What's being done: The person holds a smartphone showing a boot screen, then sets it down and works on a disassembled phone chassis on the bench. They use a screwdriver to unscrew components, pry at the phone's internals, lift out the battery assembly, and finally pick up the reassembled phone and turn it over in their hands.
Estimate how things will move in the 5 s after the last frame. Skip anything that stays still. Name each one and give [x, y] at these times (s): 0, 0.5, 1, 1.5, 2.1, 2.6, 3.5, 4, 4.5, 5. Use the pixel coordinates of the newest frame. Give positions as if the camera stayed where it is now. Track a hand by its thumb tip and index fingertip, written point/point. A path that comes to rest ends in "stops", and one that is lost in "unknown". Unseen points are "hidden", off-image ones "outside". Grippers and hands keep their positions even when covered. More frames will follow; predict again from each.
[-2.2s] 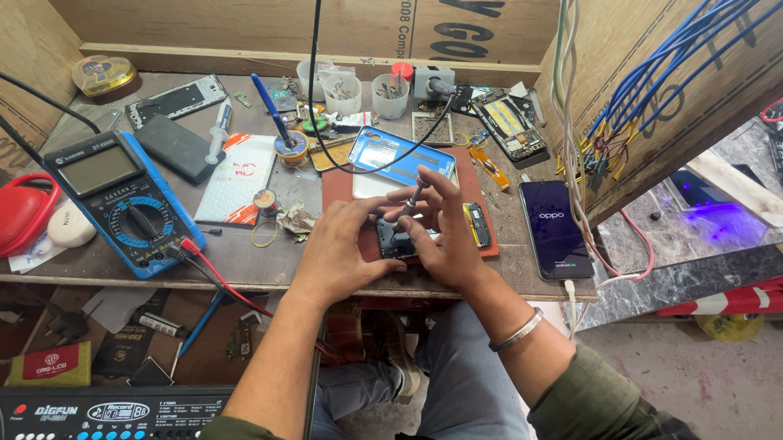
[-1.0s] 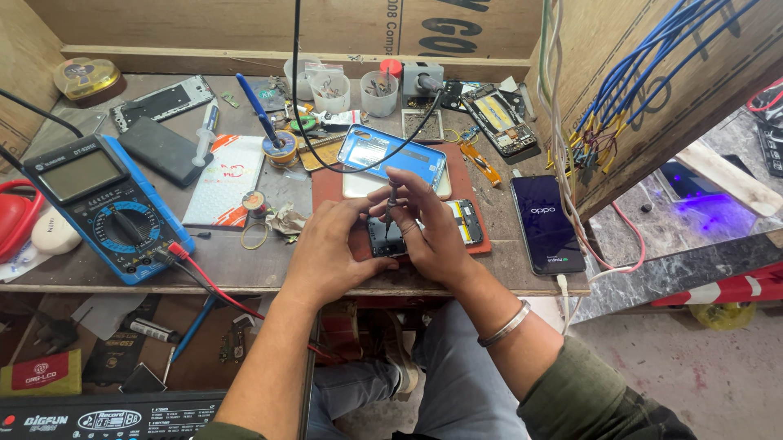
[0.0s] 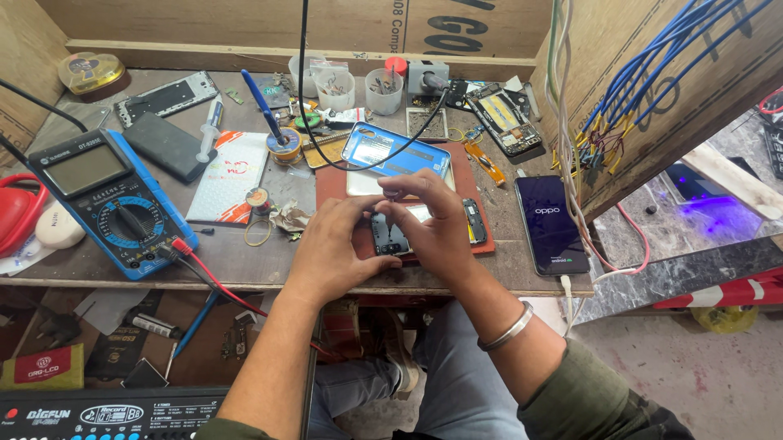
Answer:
silver precision screwdriver: [391, 208] [391, 209] [395, 210] [395, 204] [436, 171] [472, 148] [392, 189] [370, 193] [379, 196] [385, 195]
left hand: [396, 265]/[379, 196] [397, 265]/[384, 197] [396, 264]/[381, 197] [396, 266]/[385, 195] [396, 267]/[383, 201] [396, 266]/[379, 198] [394, 269]/[365, 182] [392, 266]/[358, 178] [393, 267]/[361, 177] [394, 266]/[366, 179]
right hand: [383, 207]/[383, 179] [393, 206]/[391, 176] [388, 211]/[391, 179] [388, 220]/[397, 165] [420, 190]/[443, 140] [455, 147]/[464, 143] [383, 208]/[406, 147] [366, 201]/[364, 164] [380, 195]/[382, 161] [379, 193]/[388, 159]

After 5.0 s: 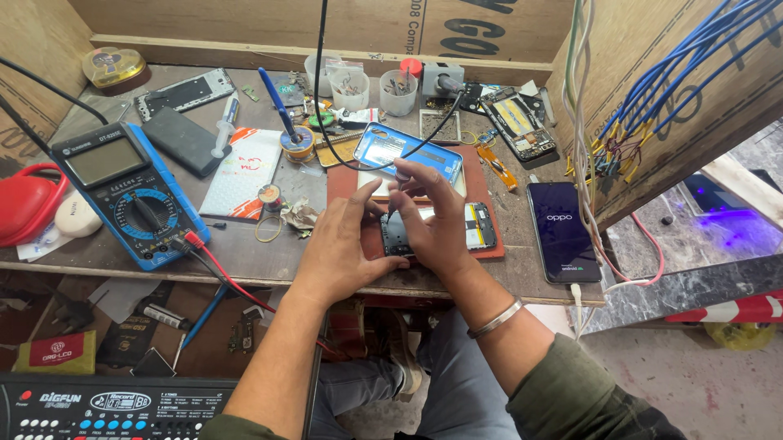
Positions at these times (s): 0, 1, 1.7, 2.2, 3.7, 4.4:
silver precision screwdriver: [396, 196] [399, 186] [466, 159] [477, 157] [387, 189] [389, 189]
right hand: [391, 193]/[400, 160] [389, 210]/[407, 147] [450, 166]/[455, 149] [462, 157]/[464, 155] [386, 183]/[384, 160] [392, 187]/[391, 156]

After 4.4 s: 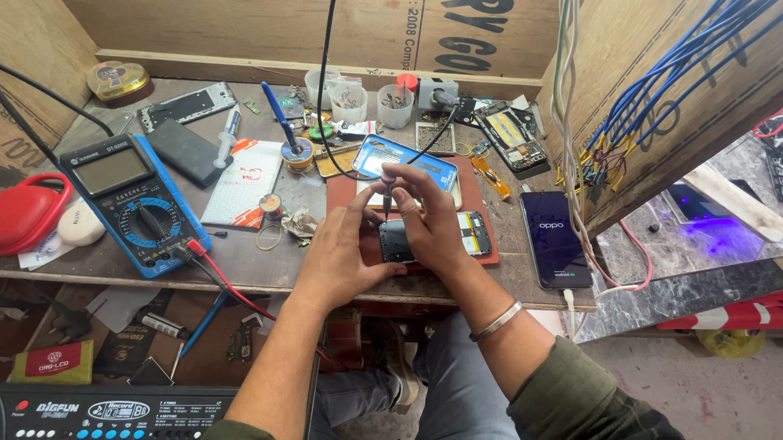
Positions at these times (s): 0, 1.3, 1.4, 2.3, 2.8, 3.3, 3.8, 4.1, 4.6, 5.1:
silver precision screwdriver: [388, 197] [430, 175] [455, 170] [415, 199] [396, 210] [379, 223] [393, 216] [392, 216] [391, 217] [394, 209]
right hand: [391, 195]/[390, 165] [419, 194]/[448, 147] [432, 180]/[444, 152] [400, 222]/[438, 157] [389, 232]/[403, 176] [381, 226]/[371, 194] [387, 215]/[389, 186] [384, 218]/[392, 187] [392, 218]/[395, 185] [383, 231]/[398, 170]

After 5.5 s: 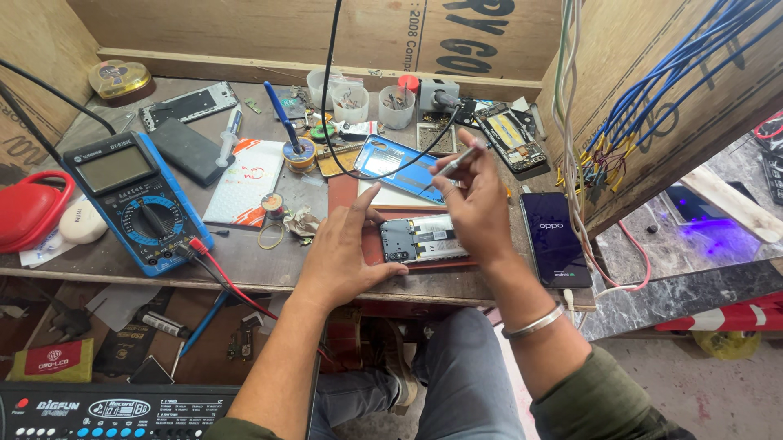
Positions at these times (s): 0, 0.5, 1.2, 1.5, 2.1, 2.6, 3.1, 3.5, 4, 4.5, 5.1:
silver precision screwdriver: [454, 164] [483, 160] [483, 162] [471, 167] [426, 197] [400, 221] [399, 225] [392, 226] [394, 222] [396, 231] [396, 229]
right hand: [435, 179]/[460, 134] [469, 156]/[477, 155] [466, 157]/[472, 161] [455, 160]/[462, 165] [411, 215]/[436, 162] [389, 245]/[406, 184] [390, 246]/[399, 191] [392, 245]/[391, 194] [394, 242]/[394, 190] [383, 243]/[392, 204] [393, 234]/[387, 210]

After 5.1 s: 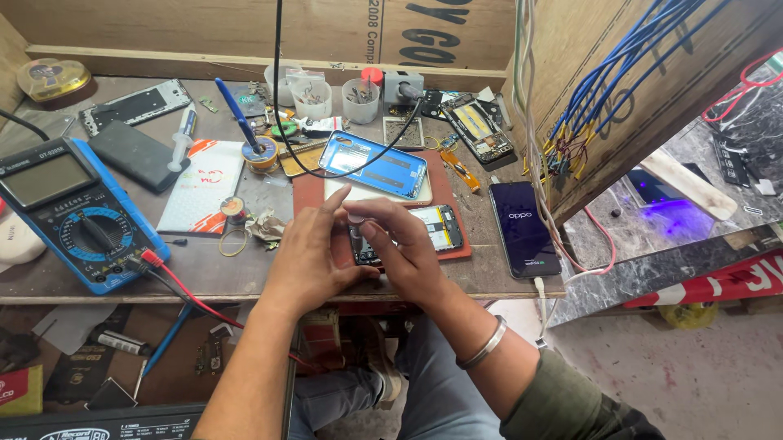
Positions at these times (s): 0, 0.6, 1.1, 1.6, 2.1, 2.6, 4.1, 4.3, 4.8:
silver precision screwdriver: [365, 227] [362, 229] [363, 228] [364, 226] [381, 205] [441, 154] [372, 228] [372, 232] [379, 226]
right hand: [362, 233]/[353, 208] [363, 232]/[354, 205] [360, 231]/[359, 204] [362, 246]/[364, 193] [372, 230]/[400, 159] [426, 154]/[430, 151] [363, 239]/[366, 207] [375, 242]/[367, 214] [372, 232]/[370, 202]

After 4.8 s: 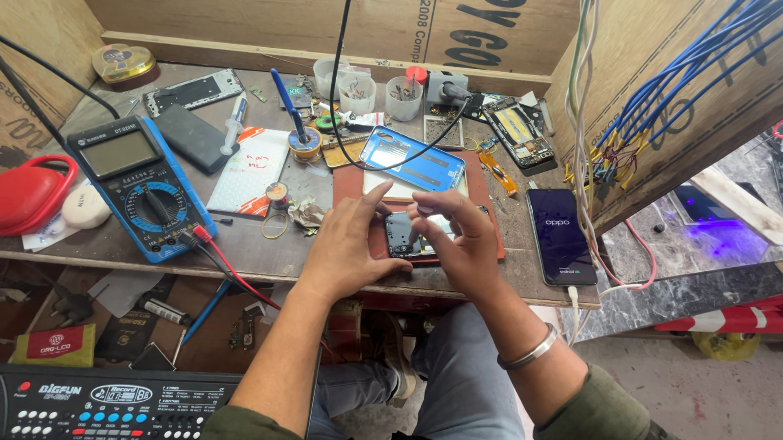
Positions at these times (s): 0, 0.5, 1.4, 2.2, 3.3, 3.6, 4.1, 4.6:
silver precision screwdriver: [421, 220] [419, 220] [422, 222] [480, 158] [448, 193] [436, 185] [415, 187] [402, 188]
right hand: [414, 225]/[414, 197] [421, 227]/[420, 198] [412, 244]/[433, 187] [460, 162]/[465, 152] [429, 209]/[455, 163] [418, 203]/[470, 147] [399, 205]/[433, 153] [394, 207]/[414, 153]

